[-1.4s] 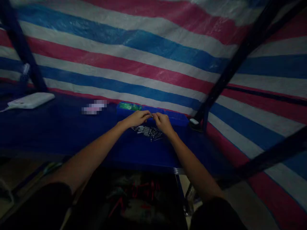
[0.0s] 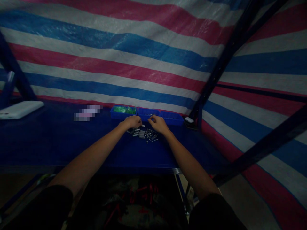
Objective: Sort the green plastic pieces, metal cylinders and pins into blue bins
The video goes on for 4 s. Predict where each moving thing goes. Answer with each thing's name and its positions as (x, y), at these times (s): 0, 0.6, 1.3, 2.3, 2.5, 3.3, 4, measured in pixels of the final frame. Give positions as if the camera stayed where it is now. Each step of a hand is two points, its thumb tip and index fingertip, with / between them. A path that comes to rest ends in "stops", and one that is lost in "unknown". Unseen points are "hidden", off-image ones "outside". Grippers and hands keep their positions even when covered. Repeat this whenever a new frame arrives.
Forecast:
small metal cylinder: (143, 126) (145, 117) (146, 115) (147, 115) (157, 109) hidden hidden
left hand: (140, 125)/(141, 126) (143, 114)/(143, 121) (144, 112)/(145, 118) (144, 117)/(143, 120) (140, 128)/(138, 125) (134, 128)/(138, 124) (132, 125)/(136, 123)
right hand: (149, 120)/(149, 121) (147, 118)/(146, 118) (148, 115)/(146, 116) (149, 114)/(150, 116) (156, 112)/(156, 110) (148, 119)/(148, 117) (146, 121)/(145, 121)

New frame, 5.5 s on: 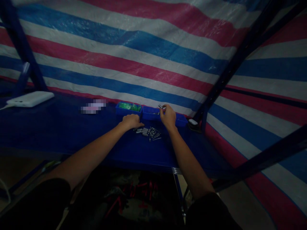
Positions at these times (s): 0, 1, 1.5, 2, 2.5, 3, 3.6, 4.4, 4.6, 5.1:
small metal cylinder: hidden (151, 116) (152, 114) (152, 113) (166, 104) hidden hidden hidden hidden hidden
small metal cylinder: hidden hidden hidden hidden hidden (142, 126) (148, 116) (151, 114) stops
left hand: (145, 125)/(138, 124) (149, 113)/(149, 120) (150, 113)/(150, 115) (150, 112)/(149, 116) (148, 128)/(147, 124) (142, 125)/(144, 125) (146, 116)/(146, 119) (150, 116)/(151, 114) (148, 114)/(148, 114) (148, 109)/(148, 118)
right hand: (160, 110)/(162, 108) (151, 118)/(151, 117) (152, 115)/(152, 113) (151, 114)/(152, 112) (169, 103)/(166, 104) (154, 116)/(155, 114) (149, 118)/(148, 116) (153, 114)/(152, 117) (150, 116)/(150, 112) (151, 115)/(150, 113)

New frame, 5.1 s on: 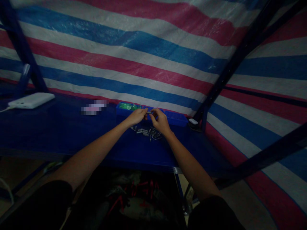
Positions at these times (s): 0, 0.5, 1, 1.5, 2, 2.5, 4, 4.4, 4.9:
small metal cylinder: (149, 112) (167, 104) hidden hidden hidden hidden hidden hidden hidden
small metal cylinder: hidden hidden (154, 117) (150, 112) (151, 112) (152, 112) hidden hidden hidden
left hand: (148, 108)/(148, 118) (147, 134)/(148, 133) (153, 119)/(154, 118) (150, 114)/(151, 111) (150, 111)/(150, 115) (150, 111)/(150, 113) (147, 119)/(149, 118) (148, 114)/(148, 115) (149, 113)/(149, 114)
right hand: (150, 115)/(150, 113) (166, 106)/(167, 102) (155, 112)/(153, 111) (151, 114)/(150, 114) (151, 114)/(151, 112) (152, 113)/(152, 110) (149, 117)/(148, 116) (150, 116)/(149, 115) (151, 114)/(150, 115)

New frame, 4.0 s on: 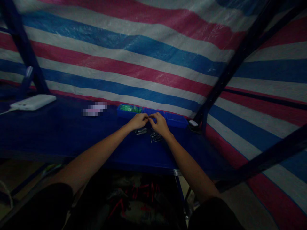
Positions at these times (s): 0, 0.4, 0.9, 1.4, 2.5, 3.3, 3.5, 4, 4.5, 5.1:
small metal cylinder: (148, 118) (151, 117) (151, 115) (150, 116) (160, 110) hidden hidden hidden hidden hidden
small metal cylinder: hidden hidden hidden hidden hidden (142, 113) (145, 118) (144, 120) (147, 117) (164, 115)
left hand: (148, 120)/(149, 120) (149, 116)/(149, 116) (150, 115)/(150, 116) (149, 110)/(147, 121) (139, 122)/(140, 121) (141, 112)/(143, 112) (144, 117)/(147, 116) (143, 116)/(146, 116) (146, 118)/(146, 115) (133, 131)/(136, 130)
right hand: (150, 119)/(149, 117) (151, 118)/(150, 117) (152, 116)/(151, 117) (151, 115)/(150, 116) (159, 111)/(159, 110) (152, 116)/(152, 112) (145, 121)/(144, 119) (146, 123)/(145, 118) (148, 117)/(149, 117) (164, 115)/(165, 115)

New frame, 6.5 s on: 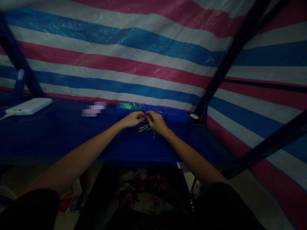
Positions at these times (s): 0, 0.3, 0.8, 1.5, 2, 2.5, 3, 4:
small metal cylinder: hidden hidden (147, 118) (146, 113) (153, 112) (158, 110) hidden hidden
left hand: (144, 120)/(146, 120) (144, 124)/(146, 125) (146, 120)/(148, 118) (143, 114)/(145, 115) (143, 123)/(143, 124) (139, 125)/(142, 126) (142, 124)/(143, 126) (141, 117)/(140, 123)
right hand: (147, 117)/(144, 115) (149, 132)/(146, 124) (150, 120)/(145, 113) (146, 114)/(145, 111) (152, 113)/(152, 112) (157, 110)/(157, 110) (159, 111)/(158, 107) (145, 122)/(144, 118)

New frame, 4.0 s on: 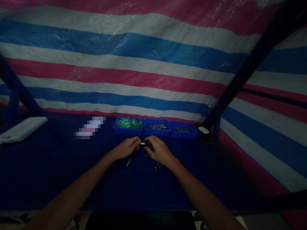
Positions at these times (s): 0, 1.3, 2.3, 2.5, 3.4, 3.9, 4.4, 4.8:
small metal cylinder: (142, 144) (151, 129) hidden hidden hidden hidden hidden hidden
small metal cylinder: (129, 162) (129, 162) (139, 144) (139, 142) (148, 132) hidden hidden hidden
small metal cylinder: (148, 153) (148, 153) (148, 153) (148, 153) (148, 153) (147, 148) (146, 143) (144, 141)
left hand: (141, 141)/(140, 147) (145, 142)/(147, 136) (141, 147)/(140, 139) (139, 143)/(140, 139) (145, 150)/(145, 143) (150, 162)/(146, 156) (146, 146)/(145, 147) (143, 141)/(143, 147)
right hand: (146, 148)/(144, 143) (153, 130)/(153, 128) (135, 152)/(136, 149) (139, 147)/(139, 147) (151, 134)/(149, 130) (149, 141)/(149, 137) (149, 141)/(146, 139) (146, 143)/(145, 143)

